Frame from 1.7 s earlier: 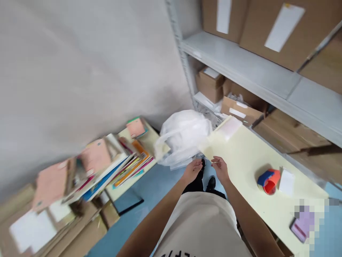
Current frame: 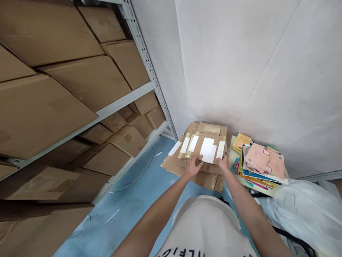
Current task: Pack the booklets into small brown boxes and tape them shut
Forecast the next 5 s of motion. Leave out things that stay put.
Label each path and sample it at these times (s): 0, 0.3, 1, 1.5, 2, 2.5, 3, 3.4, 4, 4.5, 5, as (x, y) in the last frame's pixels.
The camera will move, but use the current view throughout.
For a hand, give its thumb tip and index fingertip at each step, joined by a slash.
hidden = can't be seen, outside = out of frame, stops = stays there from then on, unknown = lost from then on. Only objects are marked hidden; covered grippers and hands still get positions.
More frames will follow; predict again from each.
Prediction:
small brown cardboard box: (206, 149) (206, 160) (210, 163) outside outside outside outside outside outside outside outside
left hand: (201, 163)/(197, 157) (188, 161)/(185, 160) (193, 149)/(188, 145) outside outside outside outside outside outside outside outside
right hand: (217, 157)/(218, 155) (219, 172)/(221, 169) (273, 202)/(287, 183) outside unknown

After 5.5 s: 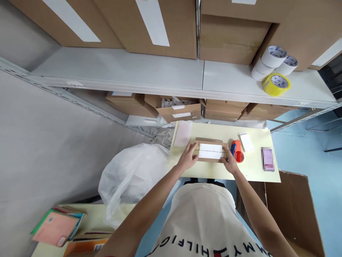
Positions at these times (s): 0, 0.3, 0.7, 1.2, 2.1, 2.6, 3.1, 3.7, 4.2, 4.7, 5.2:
small brown cardboard box: (209, 151) (211, 150) (214, 150) (211, 152) (205, 157) (205, 157) (204, 156) (211, 151) (215, 147) (220, 147) (224, 147)
orange and blue tape dispenser: (237, 151) (237, 151) (236, 150) (229, 143) (217, 148) (216, 153) (216, 153) (219, 151) (236, 152) (243, 152) (244, 150)
left hand: (197, 156)/(198, 144) (207, 159)/(208, 148) (207, 160)/(209, 149) (208, 161)/(210, 150) (203, 145)/(205, 149) (188, 151)/(191, 155) (194, 155)/(190, 145) (204, 163)/(204, 142) (218, 166)/(217, 144) (226, 164)/(228, 151) (228, 161)/(226, 145)
right hand: (222, 158)/(223, 147) (225, 154)/(225, 147) (231, 154)/(236, 147) (238, 139)/(235, 144) (222, 142)/(224, 148) (220, 147)/(223, 152) (219, 146)/(222, 151) (223, 145)/(225, 151) (238, 147)/(238, 151) (243, 152)/(245, 152) (245, 155)/(242, 149)

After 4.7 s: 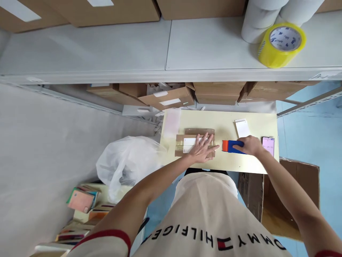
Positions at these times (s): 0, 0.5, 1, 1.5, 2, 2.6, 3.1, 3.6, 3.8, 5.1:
small brown cardboard box: (196, 145) (196, 147) (188, 155) (175, 168) (175, 169) (171, 173) (176, 172) (181, 173) (185, 165) (186, 152)
orange and blue tape dispenser: (233, 146) (236, 142) (235, 150) (236, 153) stops
left hand: (214, 157)/(217, 144) (215, 156)/(214, 138) (180, 152)/(175, 140) (172, 153)/(179, 140) (180, 142)/(185, 140) (169, 157)/(179, 149) (175, 149)/(171, 140) (189, 169)/(182, 144) (189, 165)/(181, 144) (177, 132)/(171, 124)
right hand: (233, 146)/(237, 144) (237, 148)/(236, 140) (225, 158)/(230, 146) (208, 158)/(219, 143) unknown

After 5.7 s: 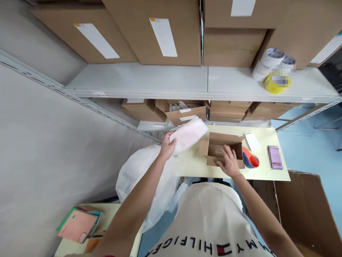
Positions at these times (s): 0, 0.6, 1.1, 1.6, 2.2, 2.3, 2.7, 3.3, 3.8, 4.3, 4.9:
small brown cardboard box: (223, 150) (224, 151) (225, 153) (226, 150) (223, 149) (223, 151) (222, 153) (225, 151) (224, 151) (221, 155) (219, 156)
orange and blue tape dispenser: (250, 158) (250, 158) (250, 158) (250, 158) (250, 158) (250, 158) (250, 158) (250, 158) (249, 154) (240, 145) (231, 149)
pale pink wrapped booklet pack: (189, 135) (233, 148) (236, 152) (236, 152) (236, 152) (236, 152) hidden hidden hidden hidden hidden
left hand: (177, 139)/(176, 133) (214, 144)/(217, 141) (216, 155)/(214, 145) (213, 160)/(211, 152) (205, 155)/(203, 154) (204, 156)/(203, 154) (208, 155)/(204, 148) (226, 159)/(220, 144) (224, 161)/(222, 146) (221, 164)/(222, 149) (220, 143)/(221, 144)
right hand: (219, 161)/(221, 149) (236, 159)/(239, 149) (237, 158)/(237, 150) (240, 157)/(238, 147) (234, 146)/(237, 134) (232, 149)/(232, 138) (232, 155)/(231, 145) (240, 153)/(242, 143) (246, 159)/(246, 150) (248, 138)/(244, 145) (234, 141)/(241, 148)

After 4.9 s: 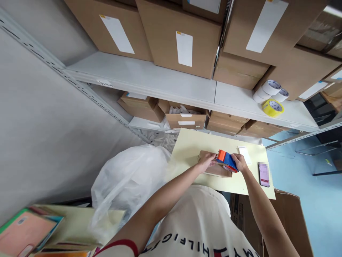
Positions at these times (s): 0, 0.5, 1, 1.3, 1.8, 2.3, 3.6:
orange and blue tape dispenser: (228, 161) (228, 162) (226, 163) (234, 165) (228, 164) (229, 163) (241, 165)
left hand: (216, 153)/(218, 155) (219, 156)/(217, 158) (218, 156)/(217, 158) (204, 153)/(203, 157) (198, 156)/(199, 155) (205, 163)/(198, 154) (228, 177)/(229, 159)
right hand: (231, 154)/(236, 161) (230, 155)/(233, 163) (228, 156)/(231, 163) (233, 160)/(239, 166) (228, 159)/(234, 165) (230, 159)/(235, 166) (241, 165)/(244, 168)

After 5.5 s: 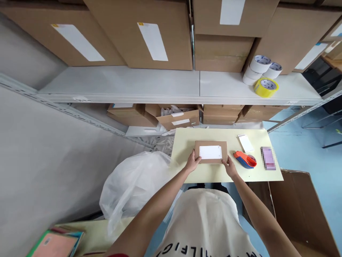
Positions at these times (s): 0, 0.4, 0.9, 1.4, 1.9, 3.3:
orange and blue tape dispenser: (245, 160) (246, 157) (248, 159) (249, 162) (242, 166) (227, 145)
right hand: (222, 159)/(223, 155) (241, 163)/(243, 159) (249, 166)/(248, 169) (252, 168)/(247, 172) (245, 169)/(239, 177) (226, 149)/(226, 141)

